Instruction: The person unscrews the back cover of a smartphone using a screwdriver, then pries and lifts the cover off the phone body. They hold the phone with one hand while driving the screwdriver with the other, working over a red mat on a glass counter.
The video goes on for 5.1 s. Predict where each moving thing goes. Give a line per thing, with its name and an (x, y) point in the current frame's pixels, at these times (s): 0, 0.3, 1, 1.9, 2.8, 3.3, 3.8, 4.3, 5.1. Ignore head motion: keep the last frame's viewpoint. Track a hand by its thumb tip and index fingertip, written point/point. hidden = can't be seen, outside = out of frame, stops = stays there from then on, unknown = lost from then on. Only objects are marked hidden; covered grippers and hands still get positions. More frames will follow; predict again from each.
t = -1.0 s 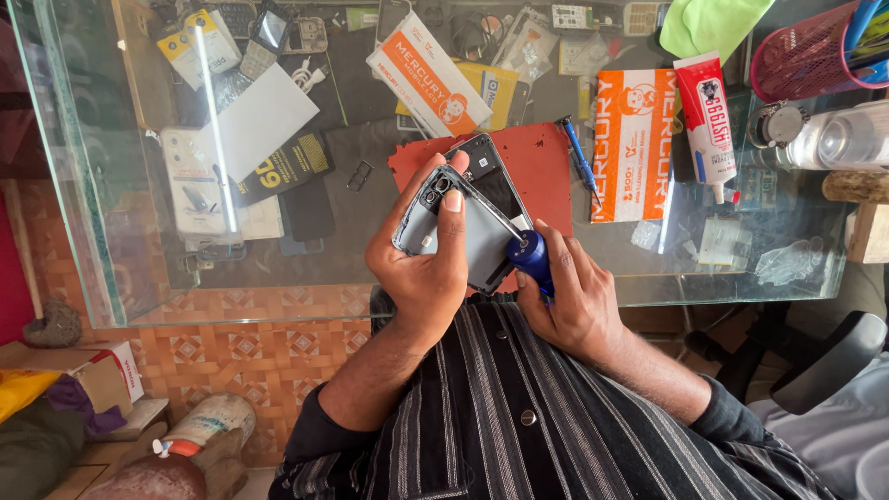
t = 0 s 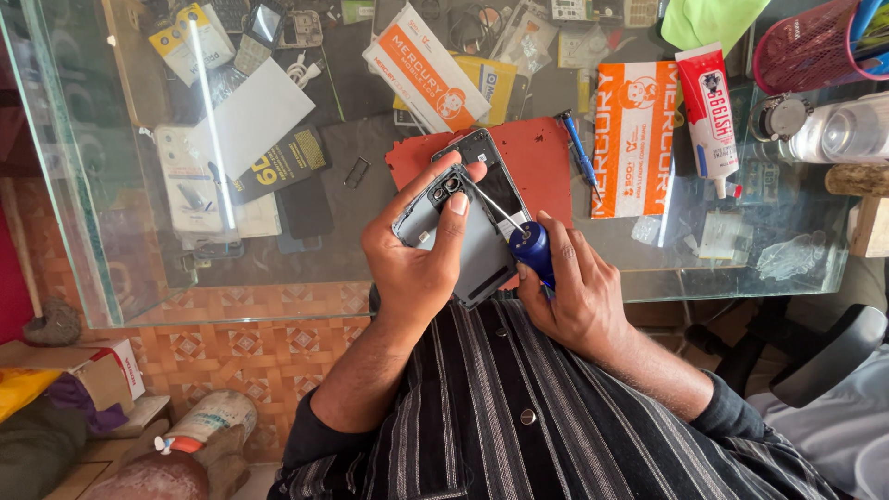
gray phone back cover: (461, 239) (472, 241) (443, 294) (452, 299) (450, 301) (443, 297) (462, 299) (466, 304) (458, 299)
screwdriver with thick blue handle: (529, 243) (535, 239) (574, 241) (562, 252) (559, 256) (577, 244) (581, 242) (575, 238) (584, 252)
left hand: (458, 200)/(452, 156) (480, 208)/(469, 159) (481, 249)/(492, 233) (497, 244)/(501, 237) (502, 255)/(504, 244) (481, 249)/(484, 225) (507, 243)/(516, 240) (510, 248)/(517, 243) (503, 250)/(507, 241)
right hand: (525, 265)/(546, 213) (530, 263)/(552, 209) (586, 261)/(578, 207) (569, 268)/(570, 214) (567, 273)/(568, 217) (582, 260)/(592, 203) (593, 259)/(586, 206) (580, 259)/(584, 203) (595, 268)/(591, 213)

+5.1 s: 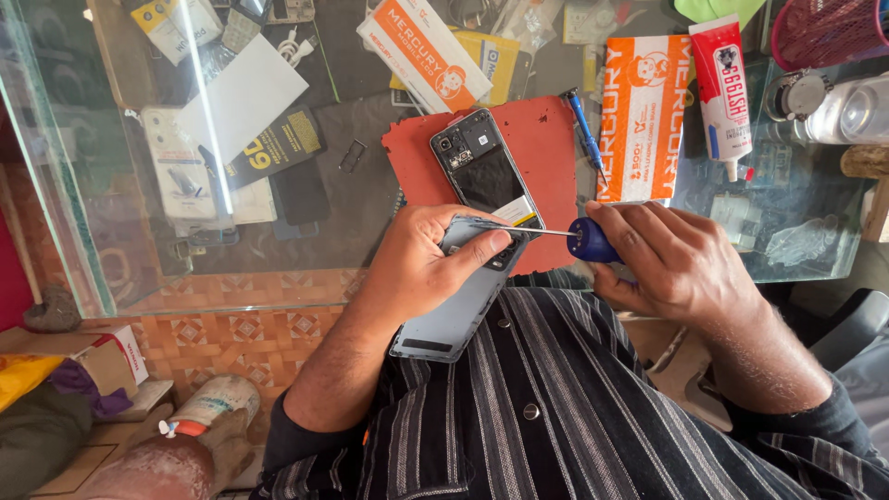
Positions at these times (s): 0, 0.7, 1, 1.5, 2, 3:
gray phone back cover: (457, 290) (458, 289) (457, 289) (463, 303) (451, 129) (447, 104)
screwdriver with thick blue handle: (589, 240) (580, 244) (583, 244) (605, 214) (631, 212) (617, 201)
left hand: (504, 239)/(508, 229) (502, 238)/(504, 224) (500, 240)/(503, 224) (511, 257)/(512, 243) (411, 101)/(381, 55) (491, 160)/(496, 116)
right hand: (600, 257)/(597, 199) (586, 267)/(590, 203) (589, 265)/(593, 203) (600, 244)/(618, 180) (626, 240)/(625, 188) (605, 239)/(622, 180)

